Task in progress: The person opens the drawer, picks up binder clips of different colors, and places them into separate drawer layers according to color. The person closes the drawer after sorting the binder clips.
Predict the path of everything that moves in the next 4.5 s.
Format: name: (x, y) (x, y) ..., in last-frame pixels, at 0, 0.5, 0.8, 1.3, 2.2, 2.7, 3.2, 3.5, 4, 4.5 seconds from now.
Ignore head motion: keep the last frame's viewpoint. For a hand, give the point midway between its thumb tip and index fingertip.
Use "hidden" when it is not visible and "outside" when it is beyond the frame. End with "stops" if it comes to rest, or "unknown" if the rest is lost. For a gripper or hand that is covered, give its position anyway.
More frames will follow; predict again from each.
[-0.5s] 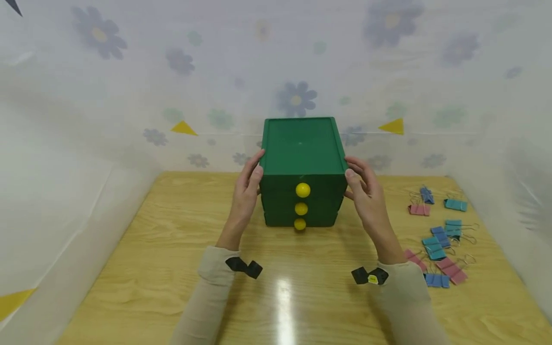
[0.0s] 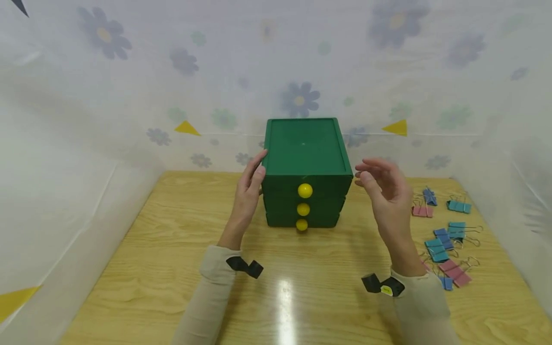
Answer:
green drawer with yellow knob: (305, 186) (305, 186) (305, 186) (307, 186) (308, 194) (310, 204) (310, 211) stops
right hand: (366, 169) (327, 191) (316, 195) (312, 192) (316, 211) (319, 231) (319, 249) (320, 252) (323, 250) (366, 245)

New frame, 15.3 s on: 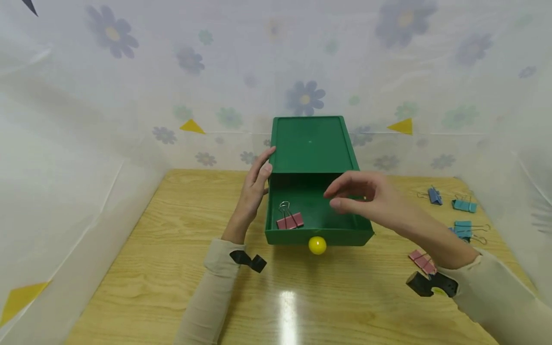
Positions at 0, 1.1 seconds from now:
right hand: (334, 200) (406, 224)

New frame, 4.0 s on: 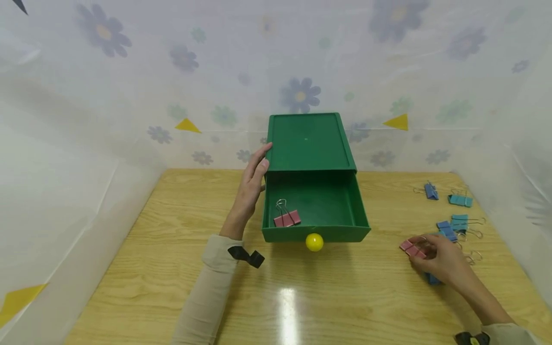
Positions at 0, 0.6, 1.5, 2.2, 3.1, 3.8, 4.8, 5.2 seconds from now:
pink binder clip: (412, 250) (422, 240) (413, 225) (405, 216) (394, 204) (371, 195) (322, 196) (308, 195)
right hand: (411, 252) (422, 241) (423, 226) (419, 217) (413, 205) (388, 195) (334, 193) (319, 193)

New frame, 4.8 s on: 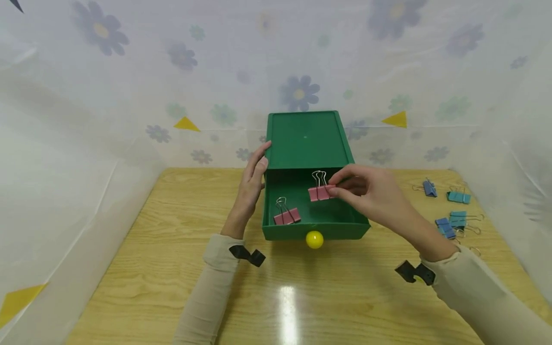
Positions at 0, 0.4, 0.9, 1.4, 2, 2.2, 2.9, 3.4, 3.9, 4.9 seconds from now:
pink binder clip: (322, 193) (308, 192) (295, 198) (291, 204) stops
right hand: (334, 190) (319, 190) (305, 193) (301, 200) (307, 196) (317, 193) (366, 194) (408, 208) (441, 223) (469, 247)

